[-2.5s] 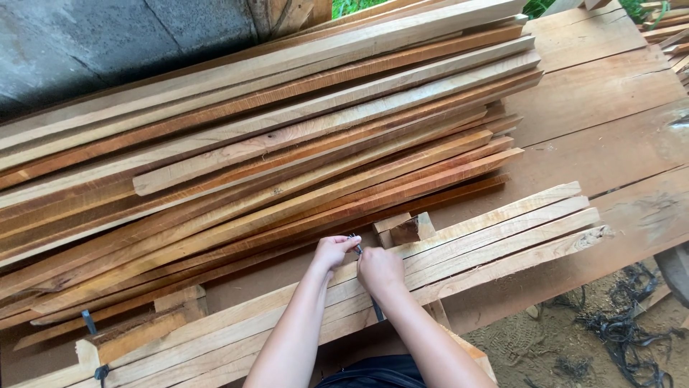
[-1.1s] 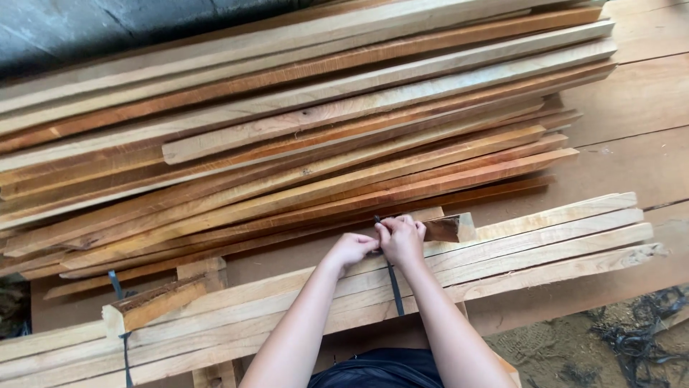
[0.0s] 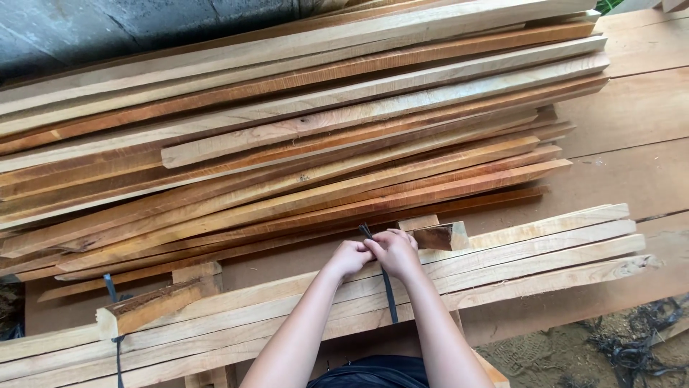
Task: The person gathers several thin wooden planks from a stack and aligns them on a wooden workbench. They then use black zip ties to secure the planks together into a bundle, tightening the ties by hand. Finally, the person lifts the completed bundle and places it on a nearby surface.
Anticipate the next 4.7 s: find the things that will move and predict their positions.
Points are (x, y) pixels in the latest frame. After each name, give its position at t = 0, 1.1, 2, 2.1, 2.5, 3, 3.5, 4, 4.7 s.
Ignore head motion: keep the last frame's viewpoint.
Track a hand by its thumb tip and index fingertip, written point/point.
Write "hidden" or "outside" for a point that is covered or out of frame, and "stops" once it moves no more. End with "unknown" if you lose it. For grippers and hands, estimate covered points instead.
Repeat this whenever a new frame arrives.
bundle of thin wooden planks tied with black straps: (285, 316) (285, 316) (285, 316) (285, 316) (285, 316) (279, 316) (280, 324) (280, 360) (287, 383)
left hand: (376, 252)/(376, 256) (363, 265)/(355, 250) (324, 346)/(317, 292) (336, 351)/(316, 296) (347, 356)/(322, 313) (268, 345)/(280, 340) (276, 364)/(288, 350) (280, 350)/(293, 340) (416, 320)/(419, 314)
right hand: (369, 241)/(374, 237) (379, 227)/(388, 211) (363, 335)/(386, 281) (363, 337)/(384, 281) (361, 320)/(381, 276) (276, 296)/(305, 270) (272, 331)/(313, 292) outside/(315, 356) (421, 371)/(409, 368)

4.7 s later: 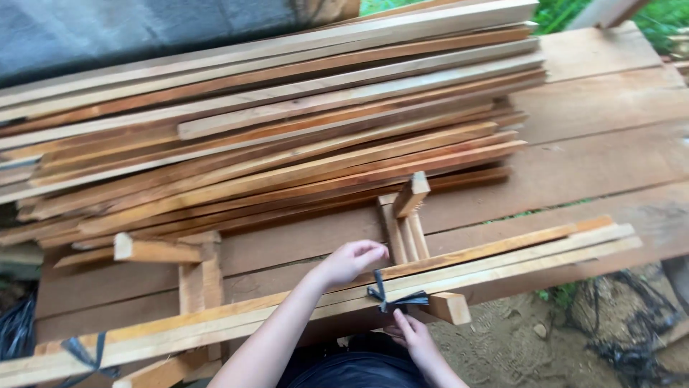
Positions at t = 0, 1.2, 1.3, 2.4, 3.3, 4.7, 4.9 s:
bundle of thin wooden planks tied with black straps: (269, 316) (262, 310) (262, 310) (209, 316) (186, 327) (232, 308) (232, 308)
left hand: (381, 253)/(387, 255) (356, 265)/(359, 257) (322, 279)/(326, 270) (104, 335)/(145, 327) (81, 353)/(106, 357) (172, 376)/(195, 373) (254, 352)/(267, 343)
right hand: (393, 317)/(384, 321) (391, 296)/(364, 321) (364, 294)/(344, 318) (85, 321)/(124, 313) (79, 337)/(124, 338) (188, 280)/(212, 280) (253, 267)/(272, 271)

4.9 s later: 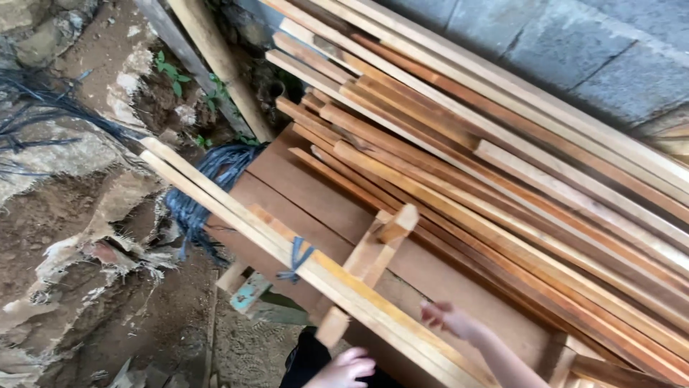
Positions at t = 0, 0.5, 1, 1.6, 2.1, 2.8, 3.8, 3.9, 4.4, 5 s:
bundle of thin wooden planks tied with black straps: (382, 315) (387, 325) (396, 325) (413, 338) (418, 339) (427, 347) (420, 344) (420, 345) (421, 345) (423, 337)
left hand: (367, 362)/(371, 357) (414, 336)/(406, 336) (385, 338)/(387, 331) (443, 365)/(435, 365) (454, 313)/(417, 321) outside/(443, 330) (413, 386)/(438, 340) outside/(435, 340) (410, 384)/(436, 336) outside/(440, 335)
right hand: (424, 300)/(421, 308) (423, 319)/(418, 337) (419, 322)/(438, 322) (450, 383)/(436, 382) outside outside (479, 351)/(504, 379) (479, 354)/(501, 381) (480, 351)/(490, 361) (472, 362)/(486, 355)

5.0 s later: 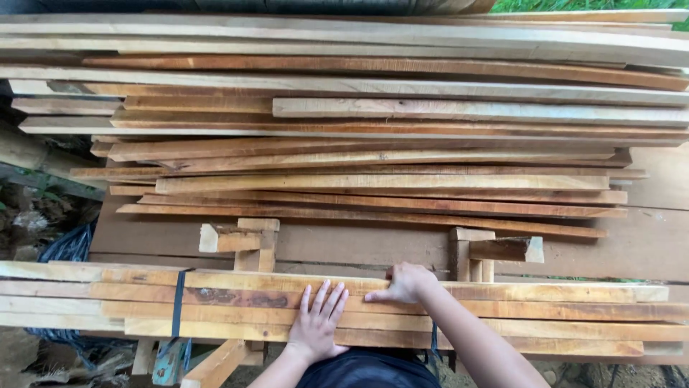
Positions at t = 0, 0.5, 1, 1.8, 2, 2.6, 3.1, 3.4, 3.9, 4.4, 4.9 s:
bundle of thin wooden planks tied with black straps: (321, 308) (323, 316) (318, 313) (325, 357) (328, 351) (329, 348) (323, 343) (320, 344) (326, 346) (334, 359) (308, 344)
left hand: (351, 351)/(342, 293) (316, 324)/(318, 326) (317, 346)/(323, 336) (350, 371)/(337, 318) (336, 365)/(331, 322) (338, 363)/(333, 324) (358, 334)/(333, 318) (466, 321)/(446, 311) (490, 331)/(468, 331) (450, 346)/(451, 339) (258, 342)/(281, 334)
right hand: (364, 306)/(391, 283) (351, 301)/(371, 279) (349, 328)/(374, 288) (381, 385)/(404, 323) (379, 384)/(410, 325) (384, 387)/(401, 331) (417, 376)/(419, 372) (463, 356)/(443, 347) (486, 343)/(448, 325) (439, 372)/(422, 371) (292, 343)/(312, 314)

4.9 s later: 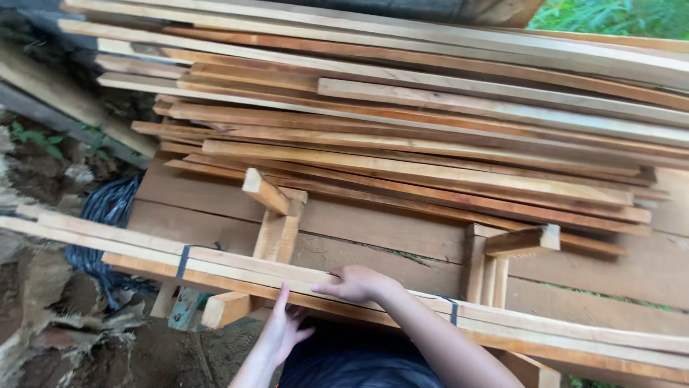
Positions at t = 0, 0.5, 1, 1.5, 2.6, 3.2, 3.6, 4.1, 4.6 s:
bundle of thin wooden planks tied with black straps: (328, 292) (311, 293) (314, 294) (321, 286) (334, 275) (337, 278) (336, 274) (339, 272) (344, 270)
left hand: (282, 285)/(299, 291) (275, 280)/(301, 274) (281, 284)/(302, 289) (284, 278)/(298, 286) (340, 324)/(337, 323) (421, 320)/(421, 276) (422, 314)/(423, 272) (474, 274)/(438, 277) (480, 276)/(442, 278)
right hand: (314, 287)/(333, 273) (299, 286)/(319, 271) (360, 275)/(378, 294) (358, 269)/(373, 285) (399, 270)/(394, 268) (498, 323)/(464, 317) (494, 321)/(458, 319) (500, 331)/(469, 319) (500, 332)/(465, 320)

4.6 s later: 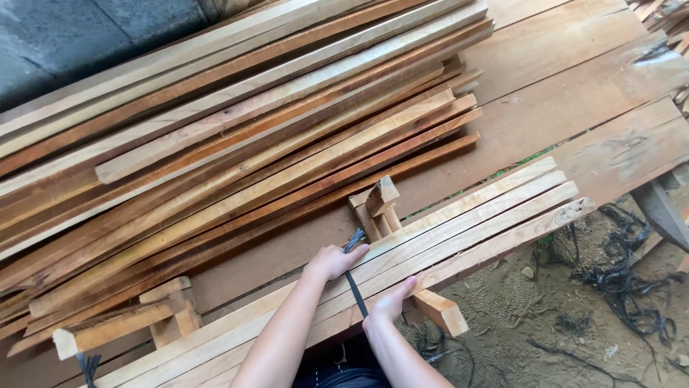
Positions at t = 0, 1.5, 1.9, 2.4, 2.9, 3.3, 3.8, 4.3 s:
bundle of thin wooden planks tied with black straps: (256, 329) (246, 340) (244, 346) (239, 341) (250, 340) (251, 339) (299, 335) (461, 298)
left hand: (369, 248)/(349, 266) (255, 352)/(237, 332) (255, 351)/(239, 333) outside (209, 382)/(227, 366) outside/(222, 362) outside/(251, 366) (413, 354)/(382, 314)
right hand: (415, 279)/(393, 282) (260, 308)/(291, 284) (262, 297)/(282, 269) (329, 282)/(345, 251) (343, 286)/(345, 247) (351, 280)/(359, 244) (457, 242)/(430, 180) (657, 255)/(608, 204)

